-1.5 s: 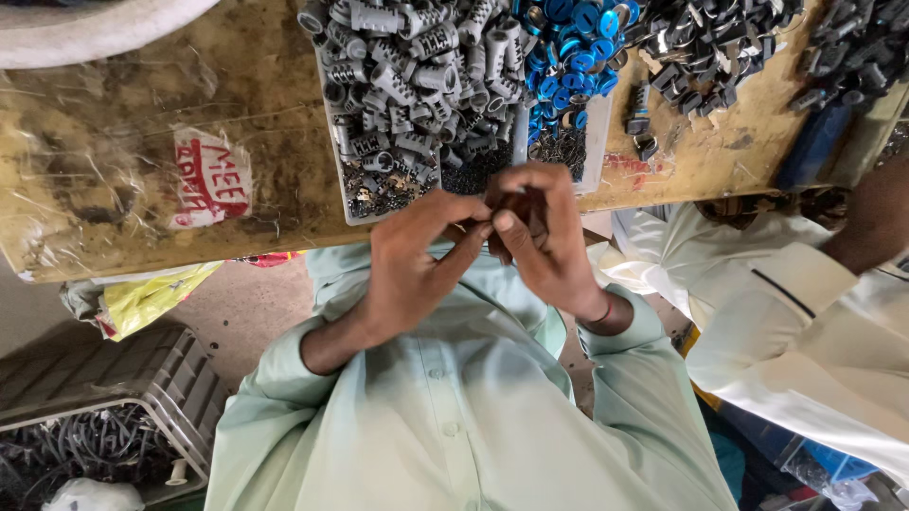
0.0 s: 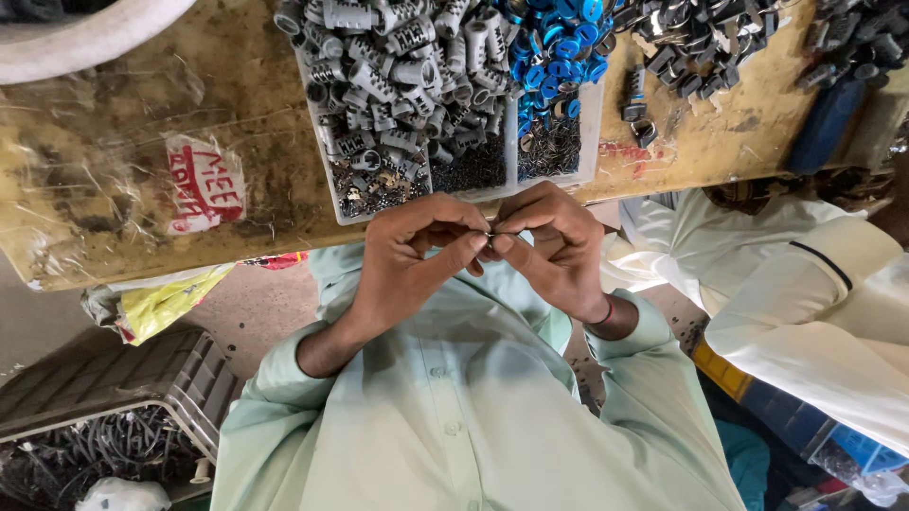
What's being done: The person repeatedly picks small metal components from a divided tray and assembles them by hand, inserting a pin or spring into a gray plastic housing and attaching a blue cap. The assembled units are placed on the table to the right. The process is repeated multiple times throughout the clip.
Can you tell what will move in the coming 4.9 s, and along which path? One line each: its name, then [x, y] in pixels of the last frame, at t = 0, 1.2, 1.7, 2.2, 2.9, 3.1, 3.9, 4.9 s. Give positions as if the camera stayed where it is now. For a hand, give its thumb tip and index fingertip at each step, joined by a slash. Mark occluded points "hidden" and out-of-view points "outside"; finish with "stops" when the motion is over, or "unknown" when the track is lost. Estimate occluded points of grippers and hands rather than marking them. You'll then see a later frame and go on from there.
gray plastic housing with blue cap: [490, 241] [446, 220] [466, 240] [471, 245] [471, 253] [467, 253] [478, 236] [475, 235]
black piece with metal ring: [643, 132] [643, 132] [643, 132] [643, 132] [643, 132] [643, 132] [643, 132] [661, 149]
left hand: [475, 239]/[480, 227] [437, 286]/[435, 277] [451, 257]/[438, 259] [458, 254]/[445, 254] [458, 263]/[442, 264] [461, 261]/[444, 253] [468, 256]/[482, 244] [469, 243]/[479, 219]
right hand: [495, 243]/[506, 228] [448, 234]/[434, 187] [488, 239]/[458, 240] [505, 247]/[465, 240] [487, 251]/[475, 246] [492, 249]/[476, 245] [548, 182]/[548, 166] [644, 148]/[674, 122]

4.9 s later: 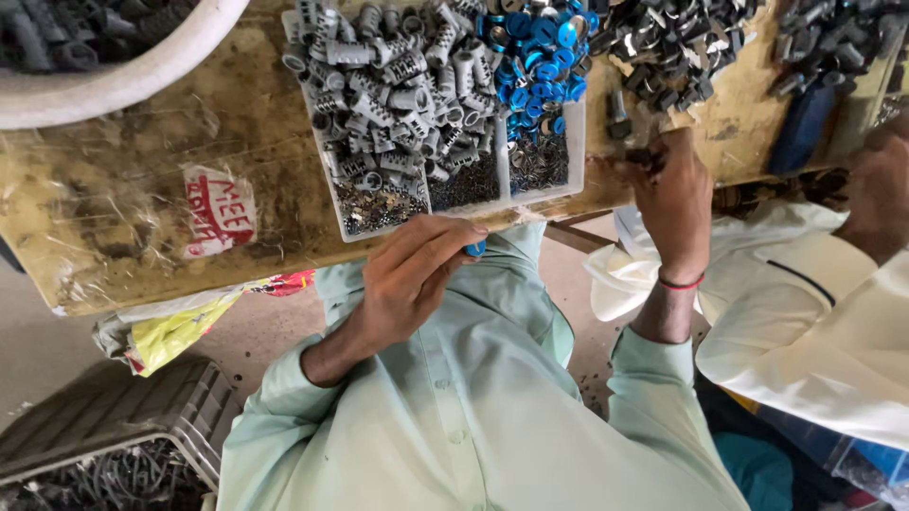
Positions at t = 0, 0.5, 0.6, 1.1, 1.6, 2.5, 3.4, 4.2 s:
gray plastic housing with blue cap: [473, 246] [485, 244] [490, 255] [501, 284] [508, 284] hidden hidden hidden
dark gray cylinder with blue cap: [618, 115] [522, 207] [523, 209] [535, 238] [525, 262] hidden hidden hidden
black piece with metal ring: [646, 159] [533, 226] [536, 227] [542, 261] [537, 280] hidden hidden hidden
left hand: [468, 254]/[476, 229] [481, 255]/[482, 230] [483, 265]/[483, 239] [491, 294]/[494, 279] [497, 299]/[500, 282] [298, 229]/[302, 226] [251, 197]/[230, 181] [372, 226]/[363, 211]
right hand: [630, 159]/[656, 133] [507, 243]/[545, 229] [508, 237]/[550, 230] [520, 277]/[564, 273] [524, 289]/[564, 284] [716, 139]/[724, 99] [608, 141]/[614, 129] [487, 184]/[490, 168]

